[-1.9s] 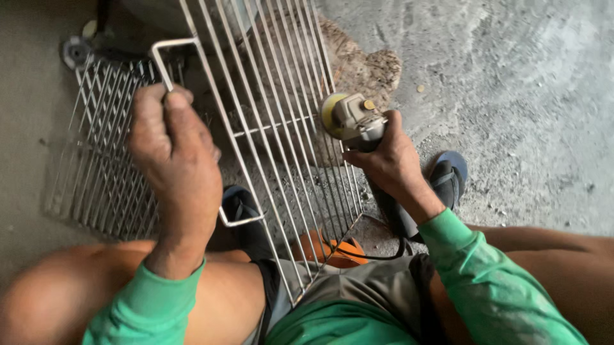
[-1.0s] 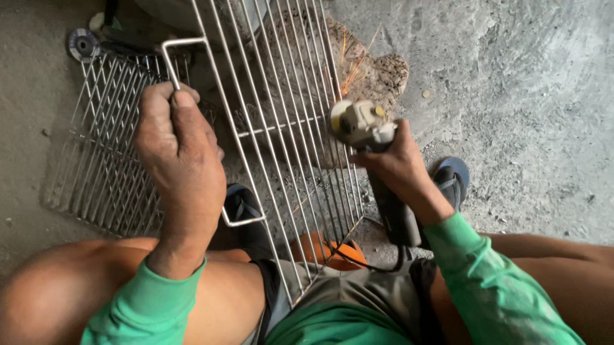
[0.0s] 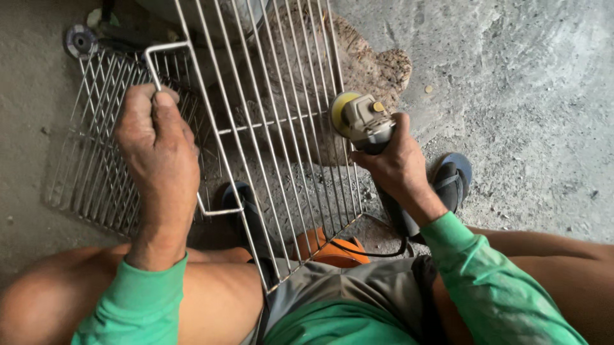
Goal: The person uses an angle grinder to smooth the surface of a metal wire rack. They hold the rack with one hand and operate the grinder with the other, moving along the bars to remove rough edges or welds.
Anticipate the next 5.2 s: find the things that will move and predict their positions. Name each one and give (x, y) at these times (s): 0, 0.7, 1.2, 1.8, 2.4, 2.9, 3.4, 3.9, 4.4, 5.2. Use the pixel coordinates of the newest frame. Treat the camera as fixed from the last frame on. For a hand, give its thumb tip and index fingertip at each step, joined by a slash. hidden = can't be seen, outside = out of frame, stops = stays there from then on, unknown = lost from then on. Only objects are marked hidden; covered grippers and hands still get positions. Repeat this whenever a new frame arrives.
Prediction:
metal wire rack with handles: (276, 121) (281, 124) (282, 122) (286, 121) (279, 121) (278, 122) (279, 121) (282, 124) (282, 111) (332, 128)
angle grinder with yellow disc: (372, 132) (375, 126) (371, 117) (380, 140) (378, 119) (375, 113) (378, 131) (365, 148) (374, 141) (603, 211)
left hand: (166, 91)/(181, 102) (172, 97)/(188, 106) (180, 86)/(199, 104) (171, 92)/(191, 107) (160, 95)/(169, 111) (160, 94)/(170, 107) (159, 99)/(170, 113) (165, 96)/(171, 110) (160, 81)/(166, 95) (305, 119)/(284, 100)
right hand: (355, 155)/(390, 123) (361, 146)/(396, 108) (360, 141)/(391, 104) (363, 162)/(396, 132) (368, 141)/(398, 106) (377, 127)/(394, 97) (372, 150)/(400, 121) (346, 154)/(363, 131) (354, 164)/(381, 126) (533, 216)/outside

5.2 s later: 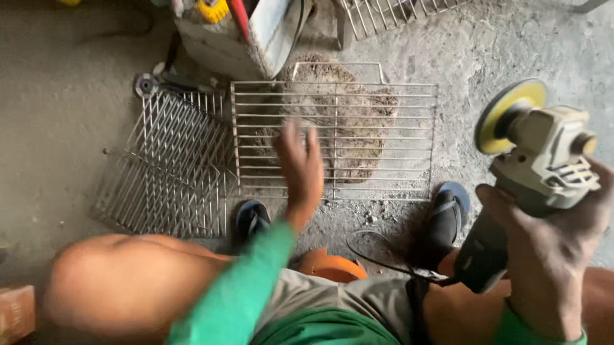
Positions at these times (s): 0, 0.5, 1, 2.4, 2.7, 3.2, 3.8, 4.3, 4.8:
metal wire rack with handles: (335, 140) (324, 138) (338, 142) (277, 119) (281, 120) (285, 123) (271, 138) (277, 126) (280, 135)
angle grinder with yellow disc: (537, 177) (491, 182) (446, 219) (404, 227) (408, 232) (442, 200) (410, 233) (398, 235) (423, 217)
left hand: (312, 131)/(296, 116) (234, 144)/(251, 144) (236, 52)/(241, 55) outside outside outside outside outside outside
right hand: (484, 186)/(569, 152) (446, 196)/(516, 156) (412, 245)/(473, 184) (394, 255)/(440, 198) (383, 266)/(448, 195) (407, 231)/(482, 182) (377, 249)/(445, 198) (390, 260)/(439, 197) (384, 245)/(445, 186)

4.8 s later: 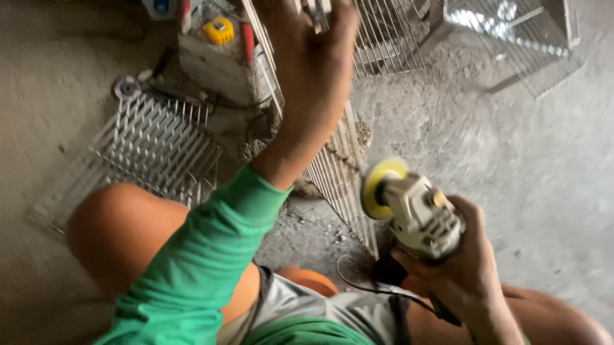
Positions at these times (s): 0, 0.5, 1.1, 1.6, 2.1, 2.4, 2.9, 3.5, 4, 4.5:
metal wire rack with handles: (331, 149) (343, 131) (348, 148) (357, 149) (343, 152) (349, 156) (356, 155) (343, 150) (349, 157) (355, 162)
angle grinder with yellow disc: (428, 225) (392, 212) (384, 215) (375, 213) (380, 226) (393, 237) (385, 252) (377, 221) (392, 229) (382, 227)
left hand: outside (322, 18)/outside (329, 52)/(335, 37) (332, 55)/(335, 29) (311, 49)/(312, 36) (312, 48)/(309, 37) (303, 29)/(301, 47) (299, 39)/(299, 48) (297, 44)/(301, 52) (300, 44)/(300, 54)
right hand: (397, 253)/(442, 199) (377, 251)/(397, 192) (366, 248)/(392, 187) (360, 248)/(379, 195) (367, 253)/(403, 201) (372, 256)/(420, 210) (381, 274)/(412, 219) (369, 245)/(404, 195) (374, 253)/(408, 198) (368, 256)/(388, 209)

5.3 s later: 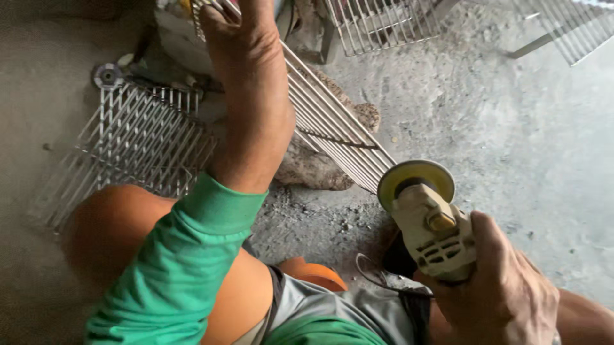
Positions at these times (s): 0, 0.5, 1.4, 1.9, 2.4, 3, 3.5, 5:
metal wire rack with handles: (324, 137) (319, 140) (314, 159) (340, 155) (353, 149) (359, 144) (353, 141) (352, 136)
angle grinder with yellow disc: (439, 241) (418, 230) (450, 216) (381, 217) (372, 218) (372, 223) (365, 217) (379, 215)
left hand: outside/(248, 3) outside outside/(269, 5) (277, 12)/(282, 3) (292, 4)/(295, 4) outside outside outside
right hand: (422, 279)/(479, 214) (413, 260)/(440, 189) (413, 248)/(462, 187) (363, 251)/(389, 192) (356, 251)/(381, 188) (353, 255)/(377, 197) (346, 251)/(390, 189) (369, 227)/(417, 179)

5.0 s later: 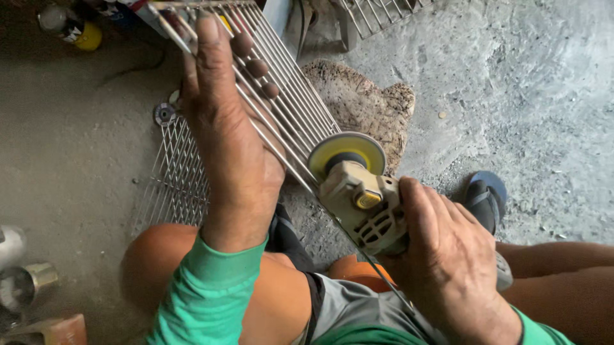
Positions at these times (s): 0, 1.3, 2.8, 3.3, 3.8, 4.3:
metal wire rack with handles: (312, 149) (351, 139) (315, 133) (347, 134) (350, 140) (302, 164)
angle grinder with yellow disc: (374, 218) (398, 234) (376, 210) (372, 206) (362, 215) (439, 297)
left hand: (202, 30)/(222, 15) (199, 39)/(230, 39) (180, 43)/(184, 12) (195, 52)/(211, 58) (188, 50)/(202, 70) (216, 54)/(168, 38)
right hand: (371, 230)/(406, 176) (402, 257)/(430, 198) (351, 229)/(403, 185) (346, 229)/(404, 183) (345, 246)/(389, 189) (444, 294)/(462, 251)

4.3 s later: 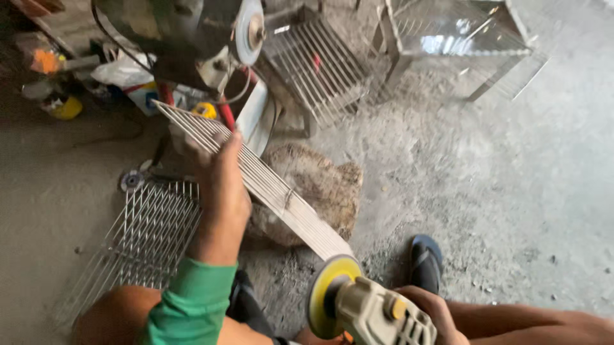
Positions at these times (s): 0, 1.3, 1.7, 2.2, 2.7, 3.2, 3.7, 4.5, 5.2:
metal wire rack with handles: (283, 199) (315, 199) (317, 197) (318, 203) (317, 207) (326, 172) (322, 168) (317, 170) (327, 170)
angle grinder with yellow disc: (389, 321) (353, 247) (357, 254) (354, 248) (356, 246) (382, 228) (366, 213) (343, 215) (349, 214)
left hand: (233, 114)/(195, 101) (279, 135)/(287, 132) (280, 141)/(285, 139) (272, 147)/(275, 141) (280, 161)/(275, 144) (266, 108)/(277, 136) (258, 104)/(274, 119) (257, 116)/(270, 128) (278, 122)/(282, 144)
right hand: (393, 317)/(403, 278) (344, 274)/(369, 222) (352, 281)/(374, 229) (344, 274)/(360, 230) (340, 273)/(363, 227) (371, 255)/(403, 206) (357, 234)/(385, 193) (339, 239)/(360, 195) (344, 236)/(368, 195)

